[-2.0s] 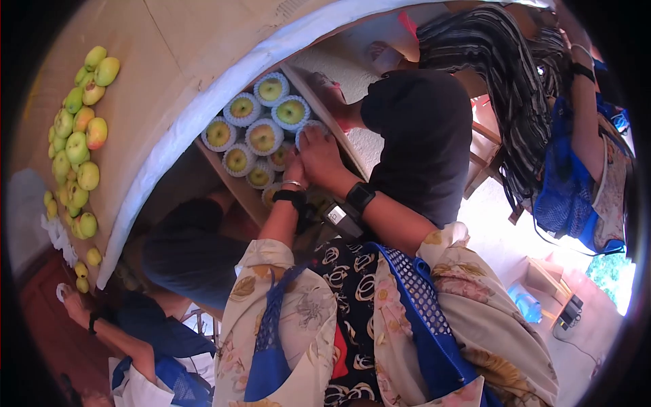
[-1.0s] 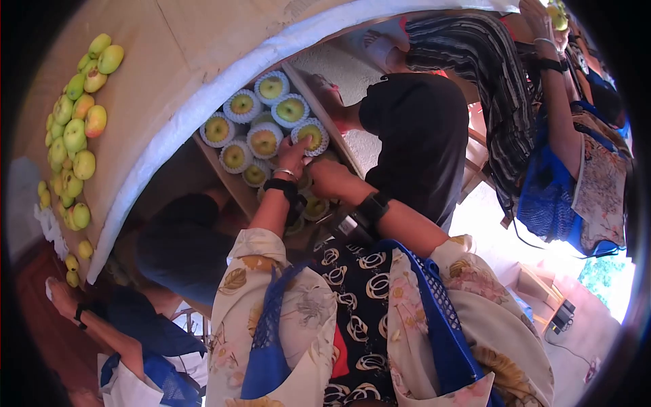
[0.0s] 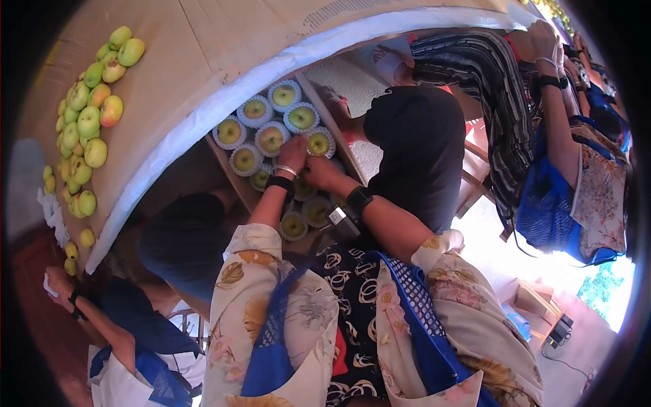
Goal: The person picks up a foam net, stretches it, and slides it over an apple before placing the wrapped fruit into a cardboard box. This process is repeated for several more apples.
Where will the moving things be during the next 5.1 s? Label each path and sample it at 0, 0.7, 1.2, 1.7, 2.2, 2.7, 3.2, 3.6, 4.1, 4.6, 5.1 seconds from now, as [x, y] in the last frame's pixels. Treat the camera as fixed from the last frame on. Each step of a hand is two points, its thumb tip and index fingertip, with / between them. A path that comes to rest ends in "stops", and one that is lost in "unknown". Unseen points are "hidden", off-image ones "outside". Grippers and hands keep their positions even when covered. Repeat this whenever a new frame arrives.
yellow-green apple wrapped in foam net: [318, 143] [318, 143] [318, 143] [318, 143] [314, 153] [315, 153] [318, 155] [275, 187] [278, 190] [277, 187] [278, 178]
left hand: [305, 137]/[303, 144] [289, 150]/[288, 150] [293, 155]/[291, 153] [299, 162]/[298, 160] [295, 163]/[292, 155] [321, 156]/[305, 148] [315, 154]/[310, 150] [269, 190]/[267, 178] [277, 194]/[271, 182] [273, 191]/[266, 182] [266, 187]/[263, 178]
right hand: [304, 175]/[302, 164] [302, 163]/[304, 157] [297, 170]/[298, 159] [298, 172]/[293, 159] [296, 178]/[296, 168] [317, 161]/[320, 148] [314, 151]/[318, 133] [277, 181]/[279, 178] [267, 181]/[269, 180] [267, 177]/[269, 177] [273, 163]/[269, 169]

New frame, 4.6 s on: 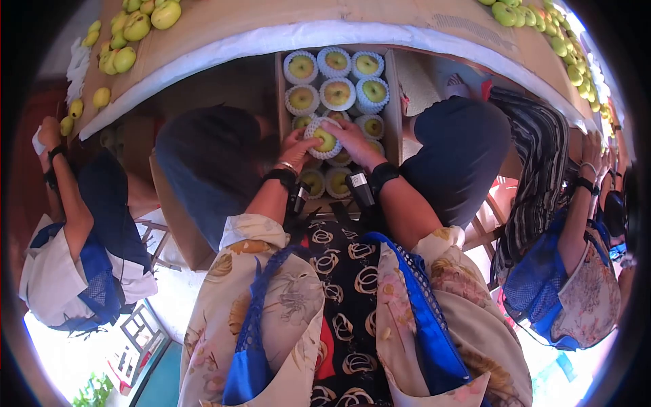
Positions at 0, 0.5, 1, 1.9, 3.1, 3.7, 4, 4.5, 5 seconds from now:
yellow-green apple wrapped in foam net: [323, 138] [329, 131] [321, 132] [314, 142] [314, 138] [312, 139] [309, 136] [306, 133] [305, 129]
left hand: [319, 140]/[313, 129] [317, 132]/[314, 124] [303, 123]/[314, 125] [299, 126]/[312, 130] [313, 131]/[317, 127] [309, 130]/[313, 130] [302, 130]/[312, 132] [294, 133]/[306, 141] [292, 136]/[307, 142]
right hand: [325, 122]/[322, 125] [337, 114]/[326, 118] [334, 116]/[319, 119] [321, 132]/[317, 137] [329, 124]/[322, 126] [319, 137]/[322, 142] [313, 138]/[321, 135] [308, 137]/[318, 129] [303, 134]/[318, 124]

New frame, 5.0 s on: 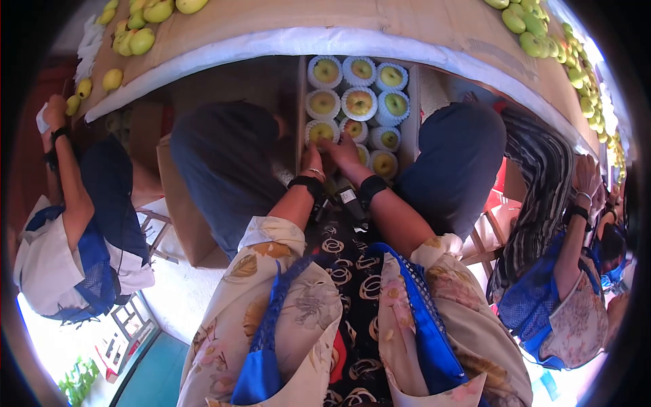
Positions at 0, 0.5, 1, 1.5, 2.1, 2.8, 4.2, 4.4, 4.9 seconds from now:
white foam net sleeve: hidden hidden hidden hidden hidden [186, 187] [320, 131] [316, 133] [323, 131]
left hand: [307, 140]/[321, 147] [318, 147]/[323, 145] [324, 157]/[329, 154] [203, 208]/[200, 204] [237, 172]/[241, 154] [181, 191]/[176, 186] [295, 117]/[288, 101] [280, 107]/[289, 95] [305, 134]/[306, 94]
right hand: [321, 140]/[336, 131] [321, 137]/[328, 130] [332, 141]/[344, 138] [319, 192]/[315, 192] [317, 193]/[314, 187] [322, 152]/[317, 150] [333, 158]/[327, 106] [335, 138]/[333, 103] [332, 117]/[329, 100]

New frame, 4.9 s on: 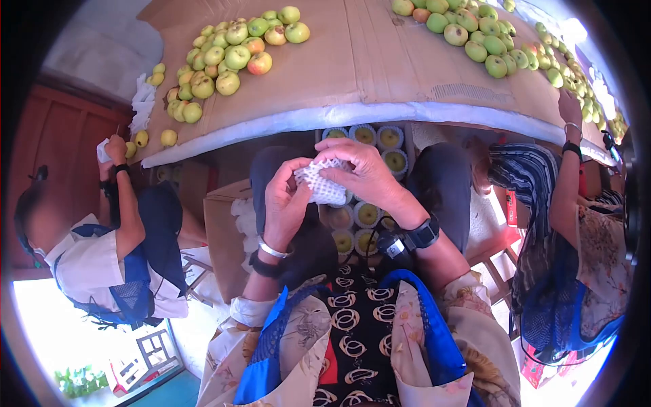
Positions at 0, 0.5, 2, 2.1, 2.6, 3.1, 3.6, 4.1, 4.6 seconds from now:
white foam net sleeve: [321, 181] [321, 173] [313, 155] [324, 145] [313, 164] [254, 123] [240, 122] [283, 126] [327, 158]
yellow-green apple: [297, 33] [297, 33] [297, 33] [297, 33] [297, 33] [297, 33] [295, 32] [338, 65] [368, 129]
left hand: [311, 184]/[310, 158] [294, 184]/[298, 172] [301, 173]/[299, 172] [284, 170]/[275, 163] [296, 164]/[305, 156] [231, 135]/[235, 130] [224, 128]/[235, 118] [262, 131]/[268, 125] [311, 161]/[315, 150]
right hand: [325, 171]/[322, 161] [339, 147]/[341, 135] [325, 173]/[323, 153] [342, 147]/[340, 134] [338, 152]/[326, 149] [315, 79]/[321, 63] [290, 46]/[302, 25] [336, 74]/[350, 52] [367, 143]/[378, 115]

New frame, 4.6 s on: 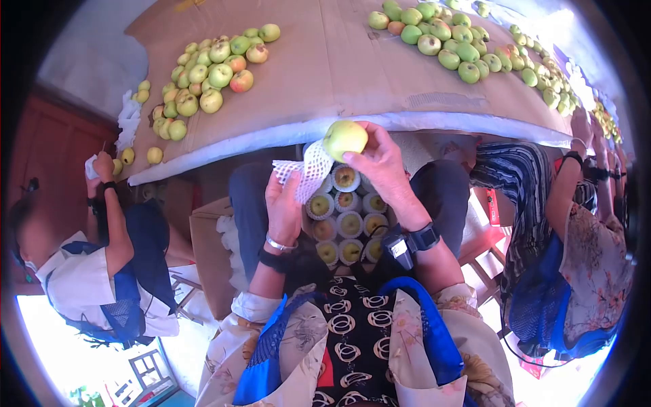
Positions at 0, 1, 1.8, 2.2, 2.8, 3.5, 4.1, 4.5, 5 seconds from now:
white foam net sleeve: [307, 170] [288, 181] [285, 181] [304, 145] [296, 159] [302, 156] [300, 184] [294, 187] [293, 180]
yellow-green apple: [345, 140] [324, 158] [310, 175] [319, 165] [313, 175] [319, 158] [305, 182] [301, 186] [302, 179]
left hand: [292, 173]/[296, 163] [286, 189]/[285, 166] [271, 178]/[279, 167] [303, 178]/[295, 161] [288, 177]/[289, 172] [312, 189]/[310, 183] [268, 162]/[289, 155] [275, 173]/[296, 165] [288, 176]/[268, 159]
right hand: [344, 154]/[353, 127] [327, 170]/[329, 144] [318, 186]/[312, 160] [314, 184]/[330, 138] [316, 195]/[322, 155] [318, 179]/[330, 143] [315, 201]/[315, 158] [319, 195]/[316, 165] [313, 192]/[314, 165]

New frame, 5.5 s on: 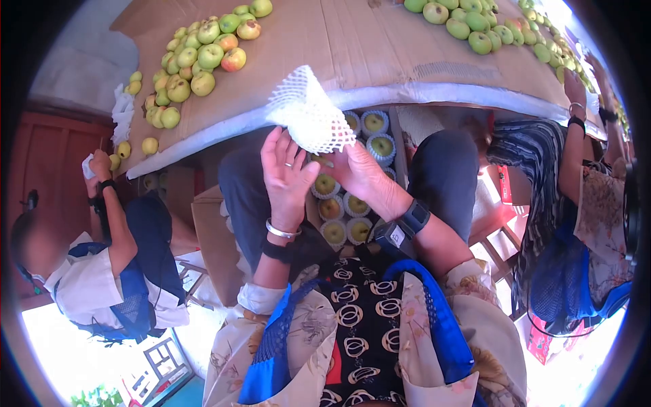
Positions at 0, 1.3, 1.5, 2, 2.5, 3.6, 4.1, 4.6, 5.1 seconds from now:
white foam net sleeve: [310, 114] [319, 129] [307, 147] [308, 160] [308, 168] [314, 161] [317, 182] [310, 172] [309, 173]
yellow-green apple: [312, 124] [319, 129] [306, 146] [310, 160] [311, 168] [314, 162] [314, 184] [308, 174] [307, 173]
left hand: [315, 163]/[283, 129] [285, 169]/[262, 151] [284, 136]/[272, 110] [280, 150]/[295, 137] [284, 156]/[304, 147] [284, 160]/[312, 144] [291, 159]/[319, 153] [275, 160]/[295, 150] [276, 158]/[307, 145]
right hand: [336, 132]/[319, 128] [336, 139]/[328, 126] [323, 156]/[314, 145] [314, 174]/[324, 145] [316, 179]/[328, 158] [318, 198]/[313, 138] [329, 207]/[309, 156] [332, 156]/[323, 125] [328, 174]/[323, 152]

